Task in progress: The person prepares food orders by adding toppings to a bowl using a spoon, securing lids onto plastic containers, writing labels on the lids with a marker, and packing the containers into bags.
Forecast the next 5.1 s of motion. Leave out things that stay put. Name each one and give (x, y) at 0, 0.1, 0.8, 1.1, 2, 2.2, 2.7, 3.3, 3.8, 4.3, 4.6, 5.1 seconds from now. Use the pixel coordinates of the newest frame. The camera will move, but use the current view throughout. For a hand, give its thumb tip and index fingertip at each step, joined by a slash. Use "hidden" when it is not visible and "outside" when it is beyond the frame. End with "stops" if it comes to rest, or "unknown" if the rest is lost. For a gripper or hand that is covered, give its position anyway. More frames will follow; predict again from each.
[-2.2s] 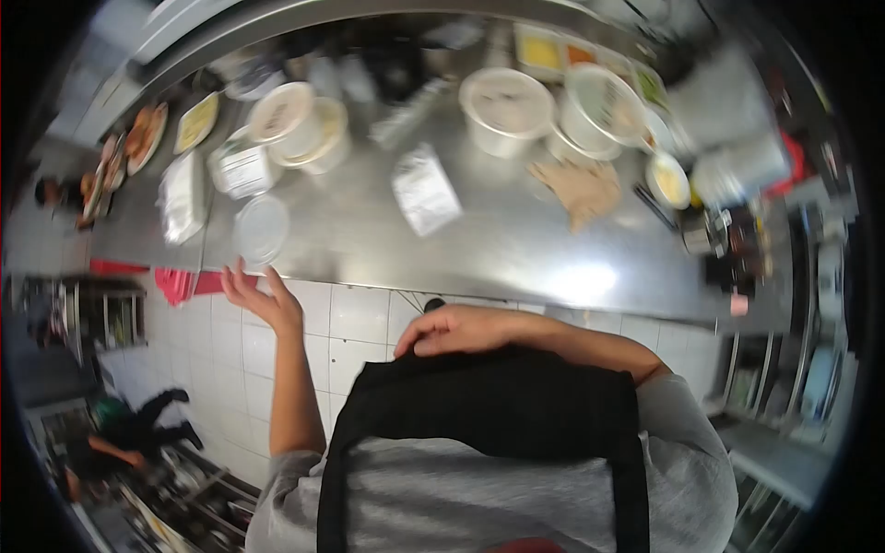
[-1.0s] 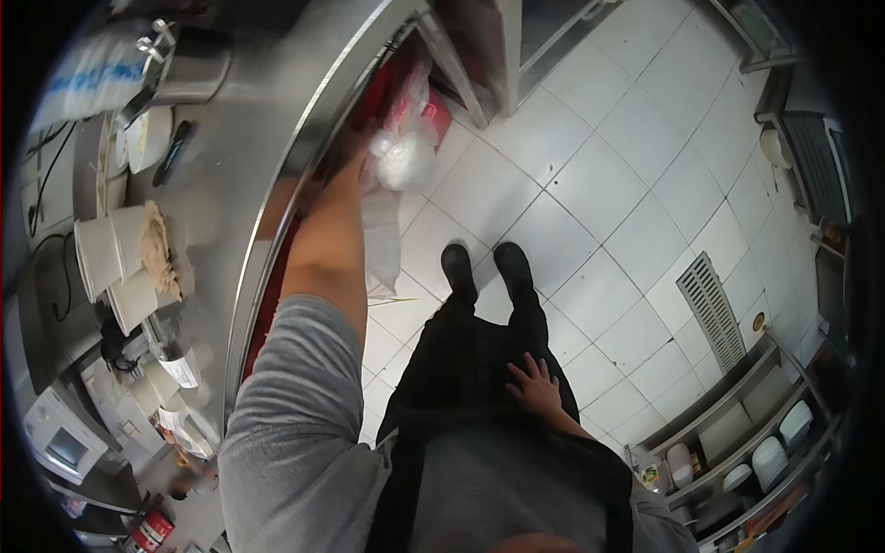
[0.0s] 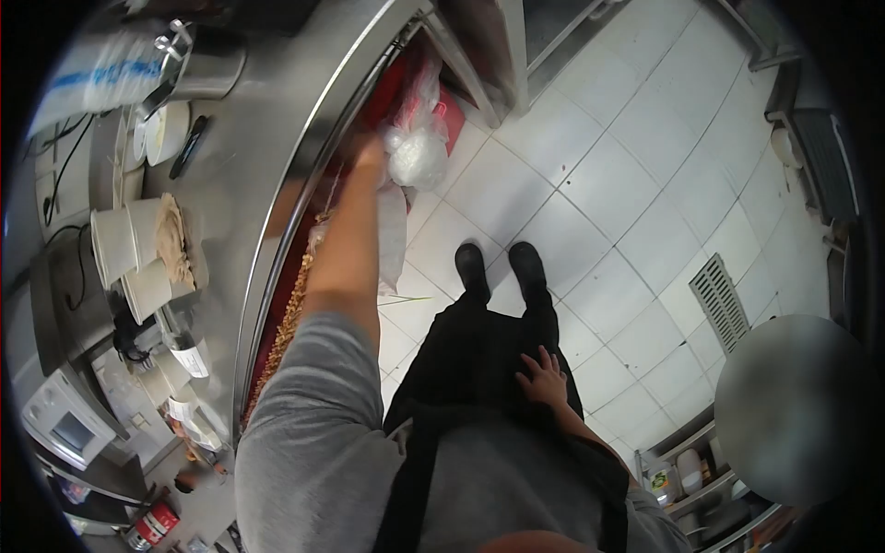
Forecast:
red carrier bag: (380, 100) (402, 131) (389, 368) (430, 429) (448, 432) (447, 432) (444, 455) (471, 530) outside outside outside (262, 526)
green onion stalk: (404, 299) (404, 299) (404, 299) (404, 299) (396, 291) (399, 310) (408, 394) outside hidden hidden hidden hidden
left hand: (372, 129)/(365, 137) (434, 169)/(438, 170) (380, 403)/(369, 382) (420, 456)/(415, 450) (464, 443)/(460, 443) (462, 442)/(458, 442) (455, 457)/(450, 454) (482, 534)/(481, 531) outside outside outside (253, 535)/(251, 538)
right hand: (519, 376)/(529, 355) (523, 364)/(536, 344) (414, 403)/(375, 390) (472, 398)/(463, 379) (420, 320)/(420, 302) (417, 335)/(420, 313) (435, 417)/(427, 400) outside outside outside (289, 550)/(287, 546) (236, 517)/(239, 516)

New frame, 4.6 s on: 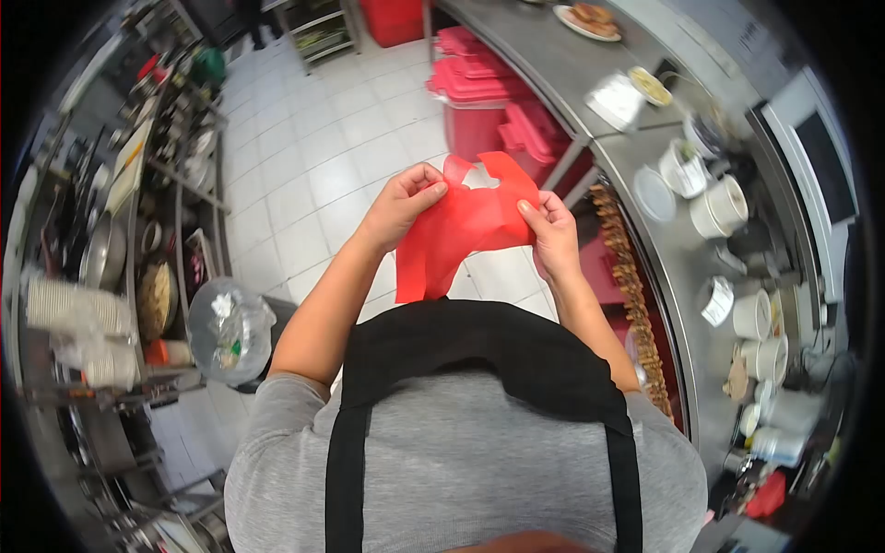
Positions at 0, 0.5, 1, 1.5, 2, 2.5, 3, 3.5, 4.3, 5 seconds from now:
red carrier bag: (463, 224) (591, 200) (621, 58) (492, 66) (529, 48) (558, 58) (564, 54) (555, 49) (543, 44) (650, 44)
left hand: (444, 189)/(443, 194) (604, 173)/(605, 163) (589, 53)/(592, 33) (476, 36)/(482, 31) (517, 18)/(519, 18) (540, 26)/(541, 27) (556, 28)/(557, 33) (536, 23)/(531, 30) (543, 35)/(544, 30) (628, 13)/outside
right hand: (522, 203)/(523, 194) (621, 152)/(617, 159) (667, 21)/(662, 22) (595, 104)/(609, 98) unknown

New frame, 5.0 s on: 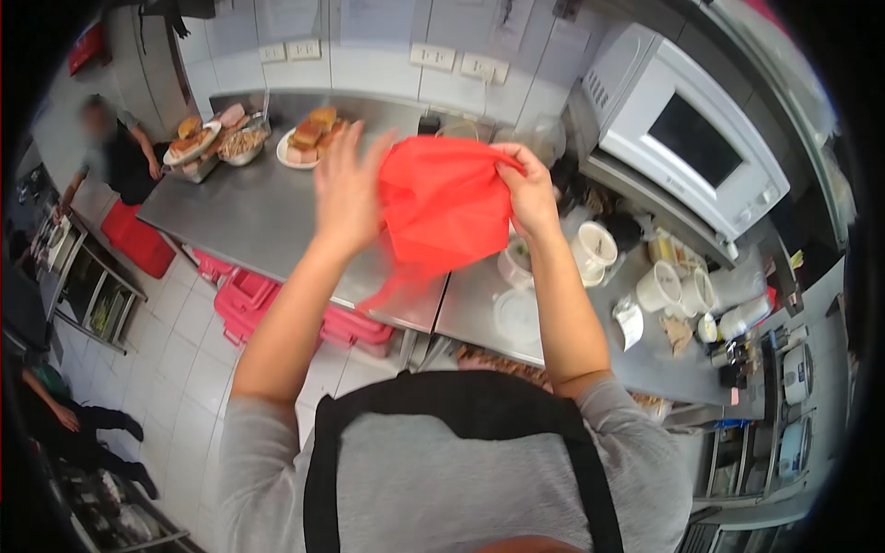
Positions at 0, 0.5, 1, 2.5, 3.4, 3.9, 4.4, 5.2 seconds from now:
red carrier bag: (442, 205) (424, 252) (418, 323) (458, 273) (418, 306) (410, 291) (437, 301) (451, 277)
stack of two lidded white containers: (592, 253) (592, 253) (592, 253) (586, 259) (435, 254) (466, 256) (500, 270) (500, 270)
clear-lidded container with receipt: (517, 261) (517, 261) (517, 261) (517, 261) (517, 261) (517, 261) (517, 261) (591, 267)
left hand: (387, 181)/(387, 136) (466, 330)/(472, 318) (375, 281)/(374, 269) (414, 302)/(394, 250) (409, 314)/(376, 271) (410, 323)/(380, 274) (430, 306)/(403, 259) (435, 297)/(415, 258)
right hand: (496, 163)/(490, 149) (503, 236)/(508, 221) (447, 382)/(436, 361) (591, 278)/(588, 276) (458, 276)/(452, 262) (483, 284)/(484, 270) (559, 237)/(556, 236) (610, 241)/(603, 240)

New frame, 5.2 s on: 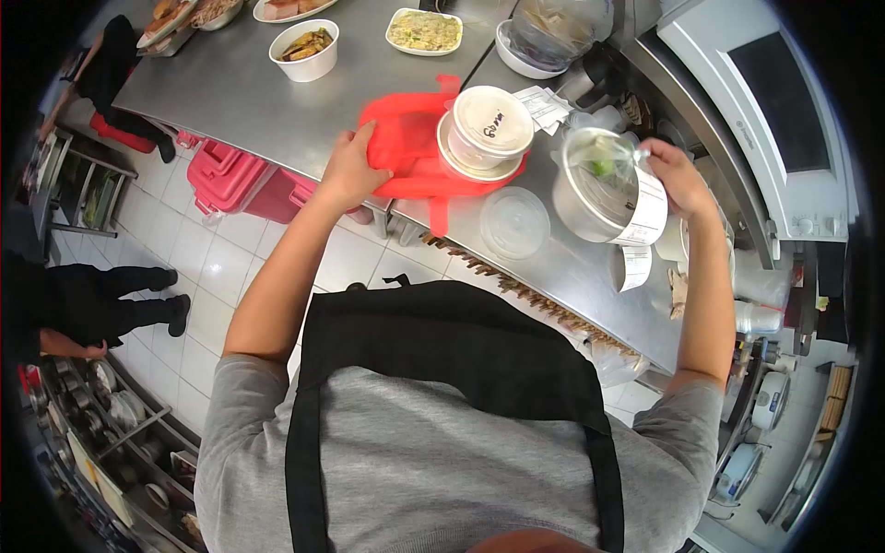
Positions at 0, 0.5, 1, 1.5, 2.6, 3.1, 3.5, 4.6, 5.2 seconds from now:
red carrier bag: (415, 149) (406, 195) (390, 202) (399, 208) (412, 180) (434, 203) (504, 223) (443, 188) (402, 159)
clear-lidded container with receipt: (606, 185) (374, 134) (390, 149) (381, 159) (394, 151) (394, 151) (418, 158) (401, 149) (394, 136)
clear round plastic lid: (514, 223) (514, 223) (514, 223) (514, 223) (547, 199) (591, 186) stops
left hand: (387, 173)/(370, 121) (379, 179)/(372, 142) (346, 183)/(336, 133) (327, 142)/(309, 118) (422, 218)/(434, 207) (489, 249)/(515, 214) (447, 229)/(451, 217) (372, 124)/(370, 105) (365, 77)/(371, 63)
right hand: (641, 161)/(633, 157) (381, 97)/(364, 95) (393, 113)/(378, 112) (385, 120)/(372, 121) (545, 222)/(552, 196) (533, 201)/(525, 201) (568, 164)/(569, 148) (399, 145)/(396, 112) (408, 164)/(407, 147)

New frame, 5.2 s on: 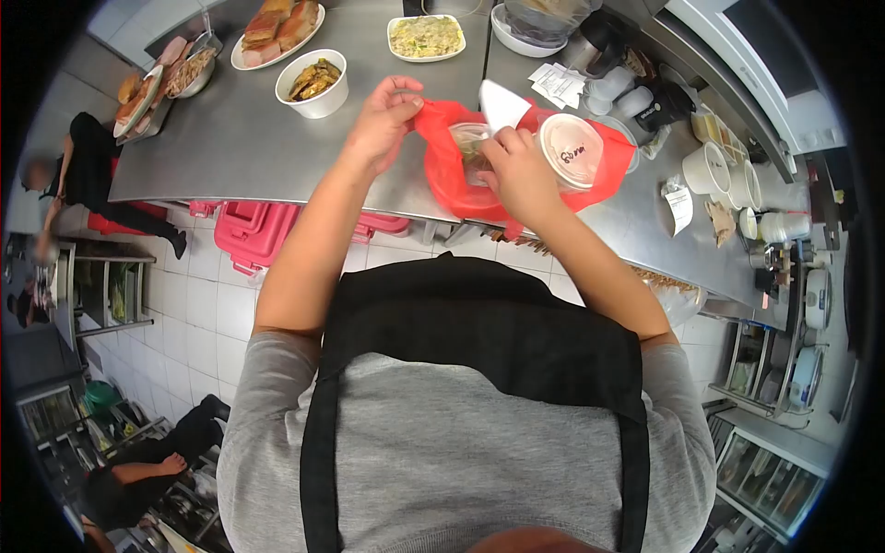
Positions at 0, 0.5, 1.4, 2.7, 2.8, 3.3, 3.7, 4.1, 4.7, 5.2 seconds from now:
red carrier bag: (491, 173) (511, 145) (586, 121) (571, 138) (559, 137) (603, 127) (543, 165) (589, 172) (586, 163) (557, 154)
clear-lidded container with receipt: (474, 152) (495, 137) (509, 127) stops
left hand: (423, 98)/(419, 83) (468, 63)/(470, 67) outside (498, 29)/outside (480, 36)/(487, 9) (488, 16)/outside (601, 100)/(638, 69) (476, 46)/(498, 37) (534, 173)/(551, 153) (517, 190)/(534, 162)
right hand: (488, 174)/(484, 159) (497, 187)/(486, 164) (727, 113)/(702, 91) (518, 148)/(511, 112) (583, 115)/(600, 61) (714, 125)/(701, 93) (615, 67)/(578, 54) (682, 161)/(680, 126) (710, 125)/(709, 122) (688, 67)/(687, 64)

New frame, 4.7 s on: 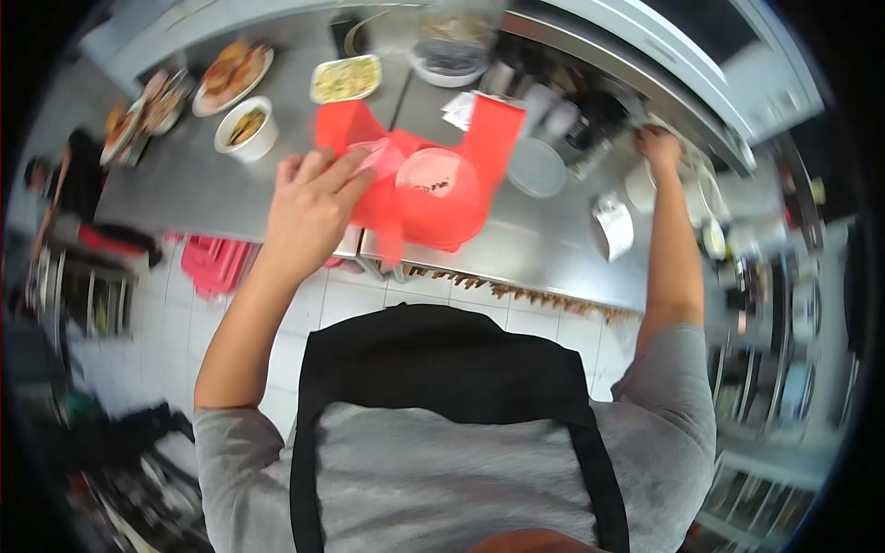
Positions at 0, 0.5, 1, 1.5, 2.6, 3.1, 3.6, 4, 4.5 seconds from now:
red carrier bag: (422, 182) (417, 175) (428, 163) (437, 165) (360, 201) (389, 188) (642, 267) (721, 454) (726, 467)
left hand: (350, 200)/(364, 178) (349, 219)/(354, 190) (366, 206)/(371, 194) (374, 214)/(382, 201) (331, 217)/(313, 188) (345, 111)/(358, 99) (251, 261)/(234, 242) (623, 344)/(630, 332) (684, 340)/(687, 336)
right hand: (645, 130)/(644, 127) (631, 77)/(630, 75) (628, 78)/(630, 75) (638, 94)/(644, 91) (367, 218)/(369, 192) (402, 136)/(384, 145) (760, 260)/(725, 217) (736, 461)/(727, 441) (751, 486)/(752, 467)

